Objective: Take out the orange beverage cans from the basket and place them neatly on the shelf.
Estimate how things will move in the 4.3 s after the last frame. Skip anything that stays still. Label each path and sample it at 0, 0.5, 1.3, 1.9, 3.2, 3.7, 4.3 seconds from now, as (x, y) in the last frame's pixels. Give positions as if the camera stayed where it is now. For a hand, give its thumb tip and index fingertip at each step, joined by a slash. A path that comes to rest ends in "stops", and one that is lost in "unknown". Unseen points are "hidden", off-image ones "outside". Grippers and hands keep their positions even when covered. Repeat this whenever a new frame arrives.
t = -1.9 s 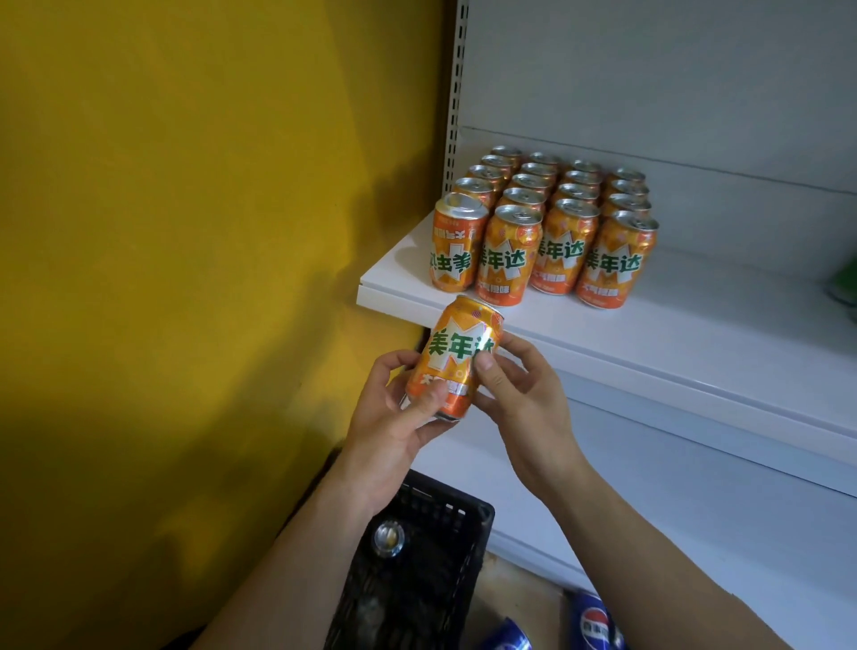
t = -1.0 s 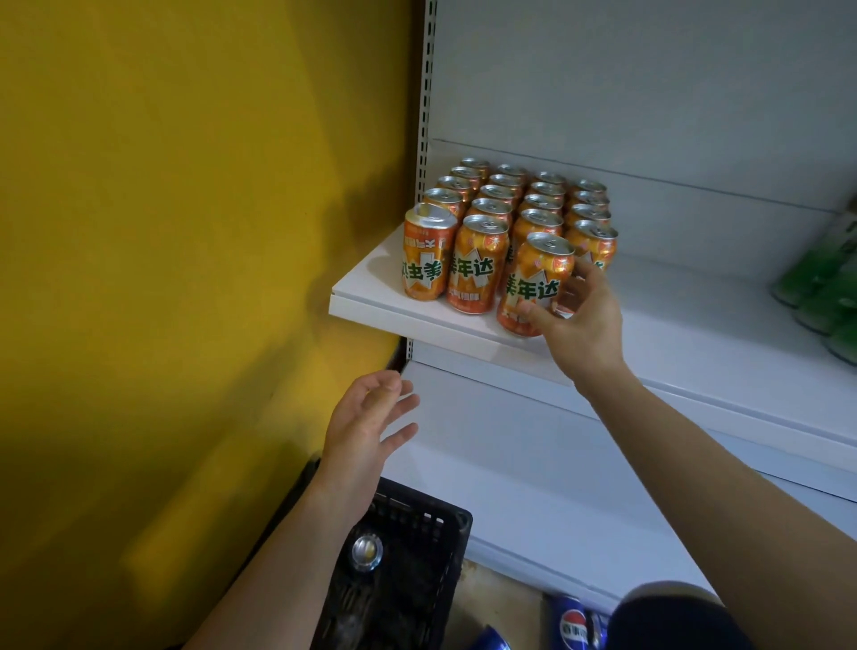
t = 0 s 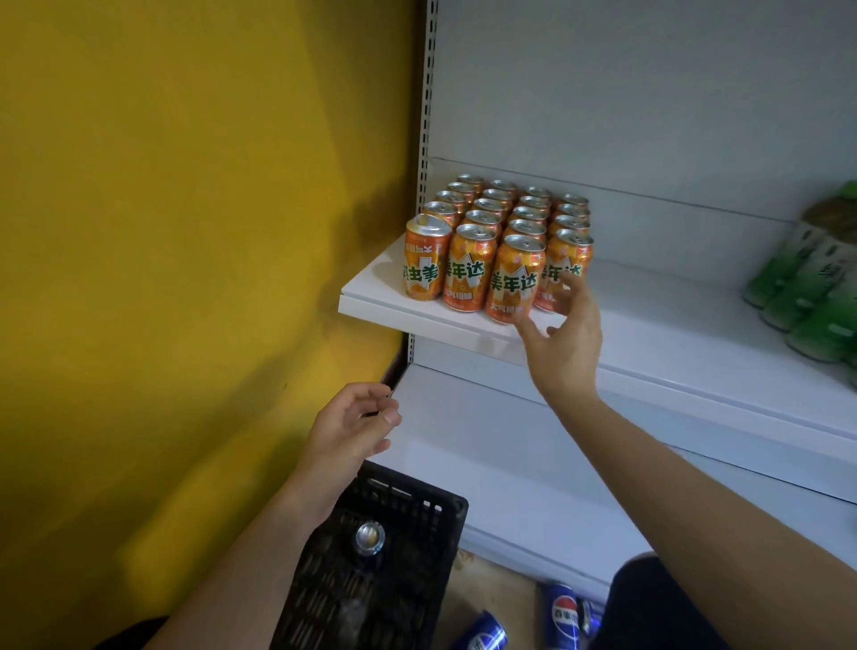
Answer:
orange Mirinda can: hidden outside outside (343, 634) (459, 395) (579, 304) (565, 291)
orange Mirinda can: hidden outside outside outside (394, 411) (444, 402) (449, 400)
left hand: (395, 414)/(393, 395) (342, 479)/(340, 450) outside outside (391, 377)/(400, 381) (455, 406)/(435, 371) (472, 397)/(435, 351)
right hand: (515, 309)/(559, 274) (376, 470)/(400, 417) outside outside/(325, 611) (448, 392)/(458, 360) (555, 308)/(597, 271) (553, 295)/(579, 262)

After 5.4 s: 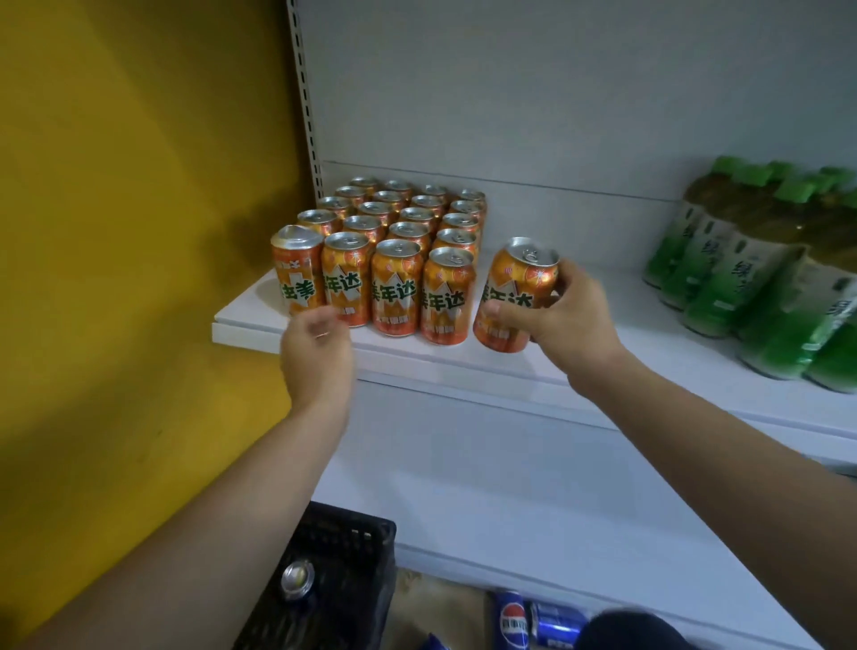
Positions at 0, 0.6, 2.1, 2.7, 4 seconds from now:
orange Mirinda can: (514, 295) (514, 242) (501, 229) stops
left hand: (338, 326)/(333, 307) (372, 345)/(363, 339) (373, 377)/(360, 340) (376, 375)/(362, 336) (119, 576)/(110, 521)
right hand: (485, 308)/(519, 266) (488, 242)/(526, 219) (501, 247)/(508, 249) (484, 251)/(462, 250) (186, 555)/(253, 432)

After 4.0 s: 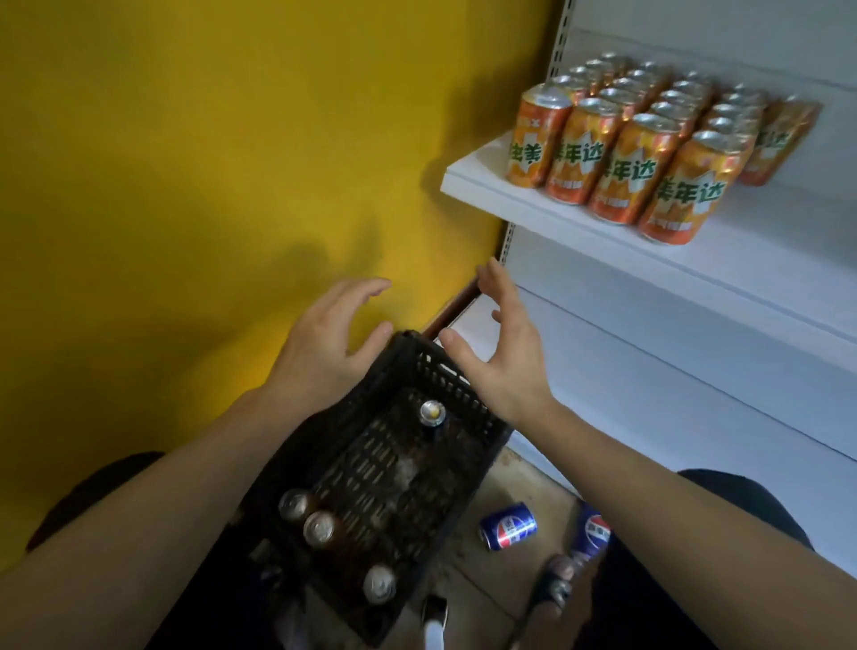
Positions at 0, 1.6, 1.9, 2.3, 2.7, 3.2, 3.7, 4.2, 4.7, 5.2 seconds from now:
orange Mirinda can: (380, 583) (376, 574) (373, 522) (420, 379) (456, 322) (531, 284) (690, 268) (799, 195) (794, 166) (785, 147)
orange Mirinda can: (320, 529) hidden hidden (361, 377) (379, 302) (453, 304) (594, 240) (590, 229) stops
left hand: (385, 326)/(384, 287) (329, 537)/(339, 519) (351, 499)/(347, 480) (374, 373)/(357, 349) (360, 285)/(373, 290) (431, 258)/(482, 294) (623, 238)/(600, 192) (622, 227)/(595, 216) (633, 224)/(593, 215) (625, 224)/(586, 207)
right hand: (443, 323)/(495, 257) (370, 589)/(363, 572) (369, 531)/(369, 505) (419, 369)/(433, 348) (485, 286)/(460, 305) (529, 268)/(495, 286) (687, 267)/(632, 264) (755, 213)/(782, 191) (756, 177)/(823, 148) (765, 164)/(815, 128)

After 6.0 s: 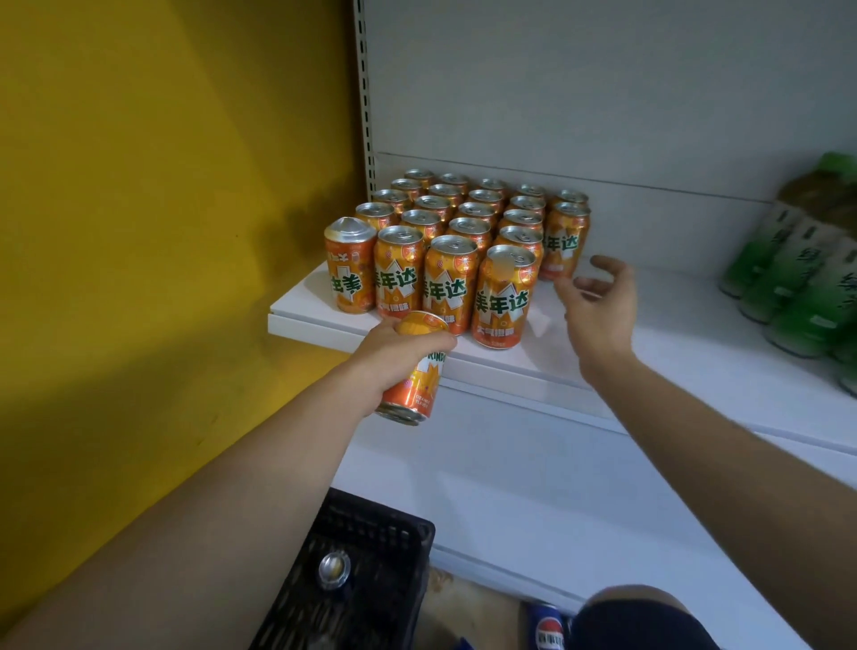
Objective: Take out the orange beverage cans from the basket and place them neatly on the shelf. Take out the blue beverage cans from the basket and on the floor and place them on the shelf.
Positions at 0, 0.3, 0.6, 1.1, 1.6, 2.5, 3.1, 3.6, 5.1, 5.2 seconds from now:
orange Mirinda can: (414, 369) (418, 369) (439, 369) (505, 333) (567, 303) (563, 261) stops
blue Pepsi can: (333, 575) (333, 575) (333, 575) (333, 575) (333, 575) (333, 575) (333, 575) (333, 575) (318, 582) (313, 574)
left hand: (459, 339)/(428, 328) (425, 315)/(434, 332) (413, 318)/(444, 309) (459, 281)/(460, 285) (436, 369)/(439, 344) (417, 373)/(420, 357) (390, 404)/(384, 363) (177, 598)/(172, 542) outside outside
right hand: (560, 274)/(593, 259) (473, 358)/(498, 322) (415, 395)/(469, 339) (482, 359)/(511, 303) (552, 330)/(580, 275) (538, 279)/(586, 245) (513, 363)/(552, 343) (282, 594)/(288, 525) (316, 599)/(309, 556) (309, 590)/(306, 548)

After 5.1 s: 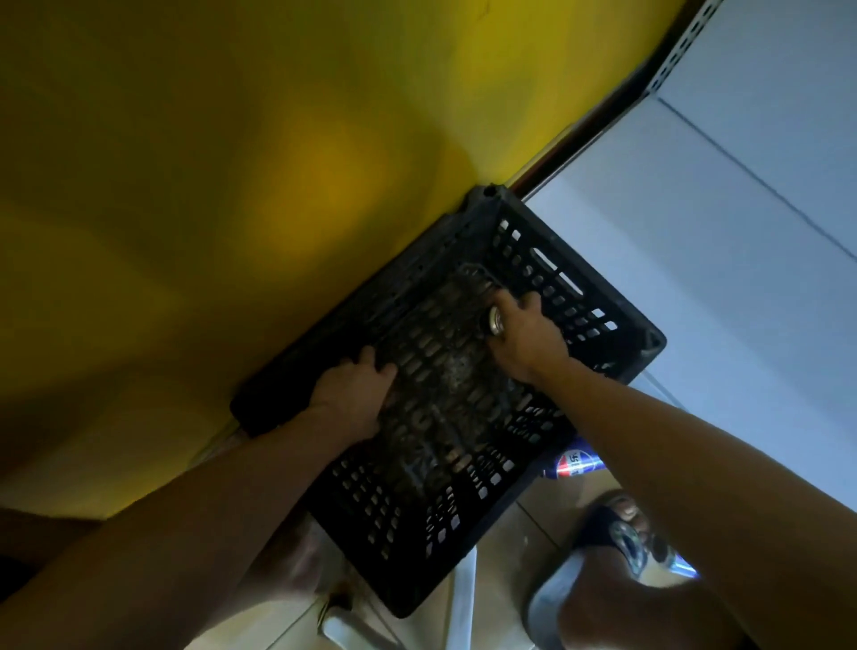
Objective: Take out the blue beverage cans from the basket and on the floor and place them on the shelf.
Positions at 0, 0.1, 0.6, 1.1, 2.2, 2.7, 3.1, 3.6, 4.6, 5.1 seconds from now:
orange Mirinda can: hidden hidden (505, 318) outside hidden hidden hidden hidden hidden hidden
blue Pepsi can: (491, 323) (496, 317) (648, 301) outside hidden hidden hidden hidden hidden hidden
left hand: (374, 424)/(384, 369) (392, 405)/(395, 348) (509, 301)/(473, 259) (817, 127)/(797, 194) unknown
right hand: (486, 338)/(490, 294) (490, 330)/(497, 286) (634, 296)/(667, 206) outside unknown

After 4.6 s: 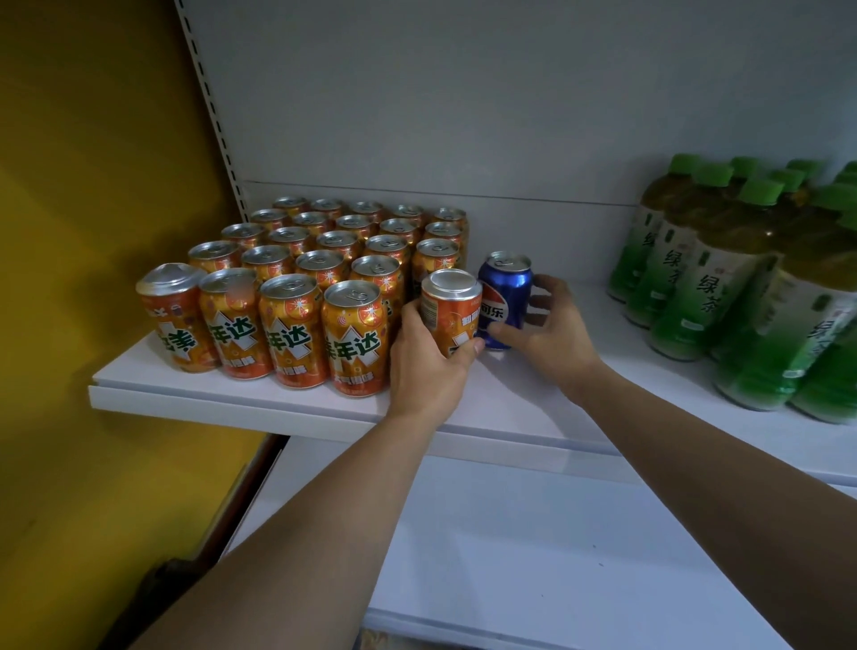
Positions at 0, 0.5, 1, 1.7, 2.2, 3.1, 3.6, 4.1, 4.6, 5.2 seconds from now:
orange Mirinda can: (451, 316) (449, 313) (450, 311) (448, 310) (447, 314) (458, 339) (444, 317) (431, 310) (430, 313) (426, 326)
blue Pepsi can: (503, 299) (502, 272) (490, 251) stops
left hand: (481, 338)/(429, 296) (478, 334)/(419, 290) (478, 331)/(418, 289) (476, 329)/(416, 291) (454, 361)/(423, 323) (435, 374)/(402, 297) (429, 398)/(446, 391) (455, 439)/(451, 387) stops
right hand: (492, 328)/(528, 282) (505, 296)/(513, 258) (499, 273)/(512, 249) (480, 272)/(516, 253) (446, 318)/(479, 272) (450, 368)/(464, 310) (435, 341)/(457, 302) (423, 335)/(451, 291) (428, 339)/(451, 295) (451, 423)/(468, 380)

